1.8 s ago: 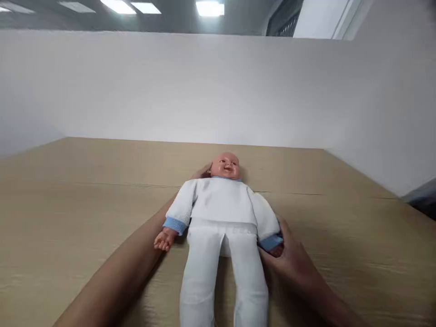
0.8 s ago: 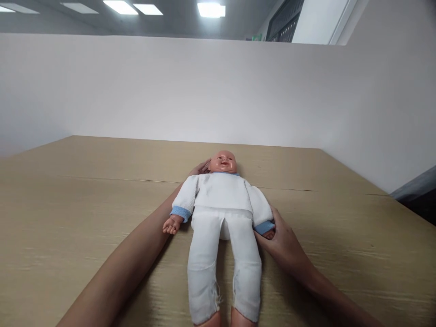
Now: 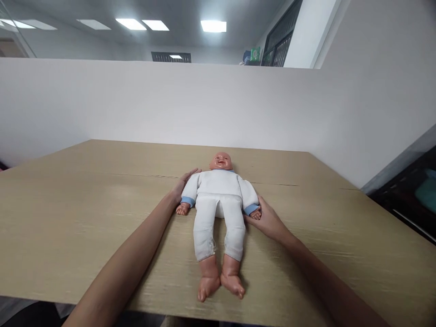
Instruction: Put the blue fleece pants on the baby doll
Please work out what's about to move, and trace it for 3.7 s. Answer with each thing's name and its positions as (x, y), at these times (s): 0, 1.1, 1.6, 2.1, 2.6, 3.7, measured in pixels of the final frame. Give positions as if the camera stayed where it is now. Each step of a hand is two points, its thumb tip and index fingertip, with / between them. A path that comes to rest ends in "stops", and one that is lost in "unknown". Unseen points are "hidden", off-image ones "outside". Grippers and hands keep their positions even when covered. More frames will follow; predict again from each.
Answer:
blue fleece pants: hidden outside outside outside (233, 205) (235, 203)
baby doll in white outfit: (219, 198) (213, 229) stops
left hand: (197, 172)/(201, 170) outside/(231, 315) outside (237, 300)/(237, 262) (237, 160)/(238, 147) (215, 193)/(222, 180)
right hand: (245, 216)/(249, 196) outside outside unknown

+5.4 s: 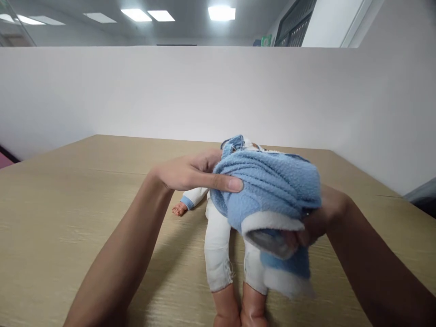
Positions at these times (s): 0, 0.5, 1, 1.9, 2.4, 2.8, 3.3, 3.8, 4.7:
blue fleece pants: (269, 204) (261, 225) (244, 298) (242, 316) (237, 323) (239, 324) (233, 310) (235, 304) (231, 258)
left hand: (233, 202)/(230, 196) (230, 236)/(241, 213) (233, 304)/(227, 255) (223, 317)/(215, 257) (214, 278)/(213, 253) (209, 304)/(212, 261) (207, 300)/(213, 285) (212, 294)/(214, 269) (205, 241)/(207, 226)
right hand: (293, 252)/(273, 241) (263, 244)/(245, 194) (251, 293)/(237, 261) (241, 288)/(236, 288) (232, 323)/(208, 275) (237, 294)/(220, 257) (236, 289)/(228, 276) (235, 285)/(226, 268) (233, 255)/(224, 234)

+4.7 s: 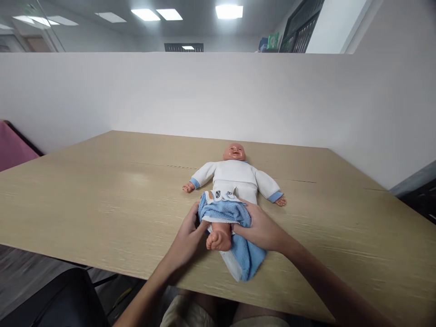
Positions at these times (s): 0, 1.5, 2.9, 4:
blue fleece pants: (232, 227) (244, 234) (246, 228) (247, 235)
left hand: (212, 214)/(213, 204) (244, 214)/(239, 195) (249, 213)/(249, 192) (245, 220)/(249, 215)
right hand: (233, 225)/(227, 210) (260, 224)/(243, 222) (263, 221)/(252, 209) (273, 259)/(248, 238)

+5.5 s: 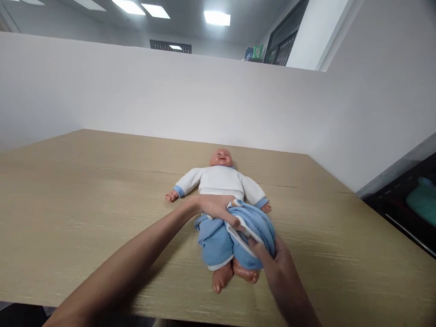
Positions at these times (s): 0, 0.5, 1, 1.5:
blue fleece pants: (235, 236) (235, 258) (233, 253) (228, 234)
left hand: (241, 233)/(239, 229) (236, 263)/(237, 241) (234, 256)/(240, 228) (229, 239)/(225, 225)
right hand: (248, 236)/(247, 230) (253, 283)/(261, 264) (251, 273)/(250, 247) (247, 244)/(245, 230)

